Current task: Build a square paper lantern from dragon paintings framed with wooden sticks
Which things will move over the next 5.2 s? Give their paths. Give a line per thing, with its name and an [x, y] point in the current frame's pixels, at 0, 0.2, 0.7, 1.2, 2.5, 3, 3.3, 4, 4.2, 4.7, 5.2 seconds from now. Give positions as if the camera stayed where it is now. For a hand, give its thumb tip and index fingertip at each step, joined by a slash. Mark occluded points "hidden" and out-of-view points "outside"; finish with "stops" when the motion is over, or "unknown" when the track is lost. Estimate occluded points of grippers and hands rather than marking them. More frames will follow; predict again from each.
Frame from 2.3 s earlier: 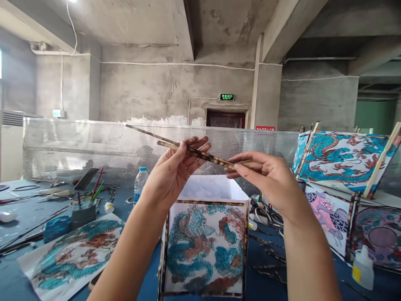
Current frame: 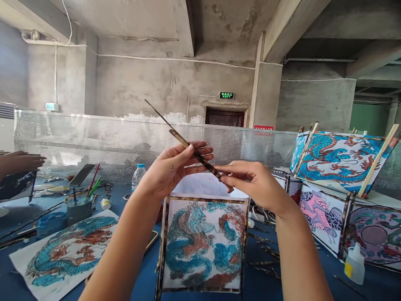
pair of scorched wooden sticks: [189, 147] [189, 147] [190, 145] [188, 143] [188, 139] [189, 140] [188, 140] [189, 142] [187, 141] [187, 139] [187, 138]
left hand: [195, 146]/[205, 144] [195, 145]/[206, 143] [196, 148]/[207, 141] [195, 147]/[206, 143] [199, 145]/[205, 146] [200, 147]/[204, 147] [201, 146]/[205, 147] [203, 149]/[205, 146] [203, 149]/[205, 144] [203, 150]/[207, 139] [199, 147]/[204, 138]
right hand: [223, 179]/[212, 169] [222, 180]/[213, 167] [224, 179]/[213, 167] [222, 180]/[211, 169] [221, 175]/[212, 162] [225, 170]/[213, 161] [224, 171]/[213, 162] [225, 167]/[217, 166] [227, 166]/[220, 166] [228, 167]/[223, 167] [225, 171]/[219, 169]

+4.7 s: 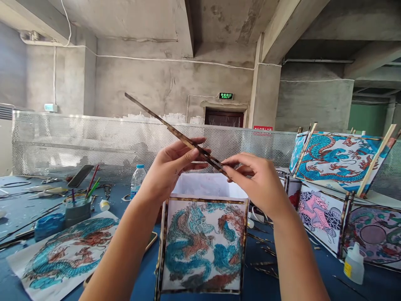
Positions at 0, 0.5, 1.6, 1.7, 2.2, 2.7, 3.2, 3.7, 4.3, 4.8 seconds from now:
pair of scorched wooden sticks: [186, 140] [186, 138] [181, 137] [178, 137] [182, 138] [184, 139] [185, 139] [186, 138] [186, 140] [178, 138]
left hand: [202, 151]/[206, 140] [199, 148]/[203, 139] [197, 147]/[197, 144] [196, 145]/[195, 144] [199, 149]/[199, 146] [201, 149]/[200, 147] [202, 150]/[201, 147] [200, 149]/[200, 144] [202, 150]/[201, 146] [191, 143]/[192, 143]
right hand: [227, 168]/[222, 168] [224, 171]/[218, 169] [223, 174]/[214, 166] [222, 178]/[213, 163] [223, 170]/[217, 166] [223, 168]/[219, 167] [225, 168]/[217, 169] [222, 170]/[217, 170] [222, 172]/[216, 169] [221, 172]/[212, 158]

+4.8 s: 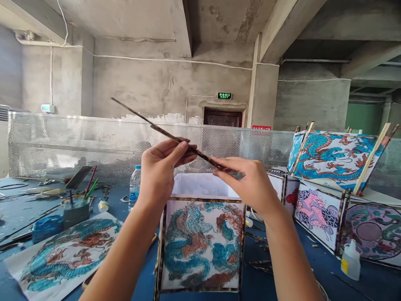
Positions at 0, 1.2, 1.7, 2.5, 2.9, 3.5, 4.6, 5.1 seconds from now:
pair of scorched wooden sticks: [175, 139] [165, 130] [172, 140] [184, 155] [188, 158] [200, 182] [192, 165] [192, 158]
thin roll of white tape: hidden hidden [287, 227] [241, 158] [226, 149] [244, 134] [243, 145] [230, 157]
left hand: [189, 143]/[190, 143] [184, 139]/[182, 137] unknown
right hand: [218, 172]/[210, 158] [228, 179]/[231, 154] [283, 219]/[284, 220] [255, 141]/[252, 147] [250, 143]/[243, 148] [272, 142]/[251, 128] [271, 147]/[267, 147] [252, 152]/[248, 154]

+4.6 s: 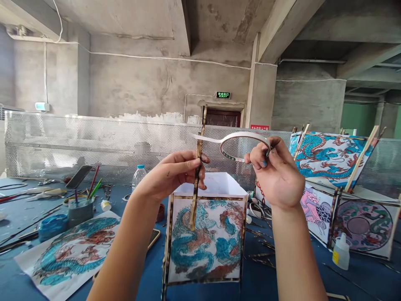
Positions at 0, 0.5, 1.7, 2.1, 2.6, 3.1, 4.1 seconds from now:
pair of scorched wooden sticks: [198, 166] [199, 159] [220, 170] [222, 166] [225, 161] [229, 163] [235, 168]
thin roll of white tape: [245, 147] [233, 158] [231, 163] [233, 160] [235, 159] [237, 163] [236, 164]
left hand: [199, 164]/[207, 163] [199, 165]/[206, 163] [213, 185]/[222, 189] [214, 180]/[221, 185] [214, 167]/[225, 181] [218, 172]/[219, 187] [226, 181]/[230, 190]
right hand: [270, 150]/[267, 149] [253, 154]/[249, 156] [237, 166]/[226, 158] [239, 164]/[232, 150] [239, 166]/[232, 147] [240, 167]/[239, 154] [240, 166]/[239, 159]

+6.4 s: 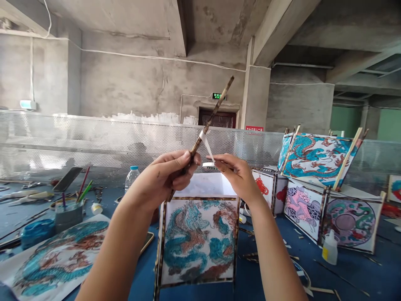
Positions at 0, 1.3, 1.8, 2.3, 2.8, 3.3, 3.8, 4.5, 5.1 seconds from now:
pair of scorched wooden sticks: [199, 141] [202, 144] [206, 143] [201, 145] [201, 146] [202, 149] [203, 154] [203, 156] [204, 161]
thin roll of white tape: [217, 165] [221, 175] [220, 178] [219, 177] [217, 178] [218, 180] [215, 182] [217, 185] [219, 184]
left hand: [195, 158]/[197, 166] [200, 158]/[198, 162] [198, 156]/[207, 155] [205, 159]/[201, 153] [203, 157]/[206, 153] [202, 156]/[201, 155] [209, 162]/[199, 160] [207, 158]/[209, 154] [208, 163]/[210, 150]
right hand: [216, 163]/[207, 161] [217, 166]/[215, 169] [216, 168]/[213, 172] [215, 168]/[211, 171] [212, 169]/[208, 173] [212, 169]/[209, 174] [208, 171]/[203, 175] [209, 170]/[205, 175] [211, 168]/[205, 173]

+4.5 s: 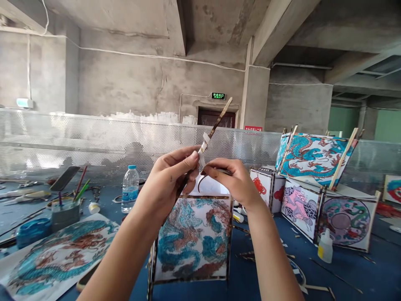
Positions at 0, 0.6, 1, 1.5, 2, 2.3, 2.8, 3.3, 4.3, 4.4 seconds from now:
pair of scorched wooden sticks: [198, 156] [199, 160] [197, 161] [200, 154] [200, 152] [202, 151] [207, 153] [207, 144] [220, 157] [219, 157]
thin roll of white tape: [213, 184] [214, 183] [215, 183] [215, 183] [215, 183] [216, 181] [217, 179] [221, 175] [222, 179] [223, 179]
left hand: [203, 157]/[205, 154] [204, 162]/[205, 150] [206, 166]/[203, 149] [204, 161]/[205, 154] [203, 161]/[200, 146] [204, 163]/[203, 145] [192, 154]/[195, 160] [202, 162]/[202, 158] [212, 171]/[215, 181] [213, 173]/[216, 179]
right hand: [205, 170]/[201, 175] [206, 168]/[201, 172] [206, 167]/[199, 167] [207, 167]/[200, 169] [208, 165]/[202, 169] [210, 162]/[206, 168] [212, 162]/[209, 166] [218, 156]/[213, 161] [219, 159]/[217, 165] [220, 159]/[217, 164]

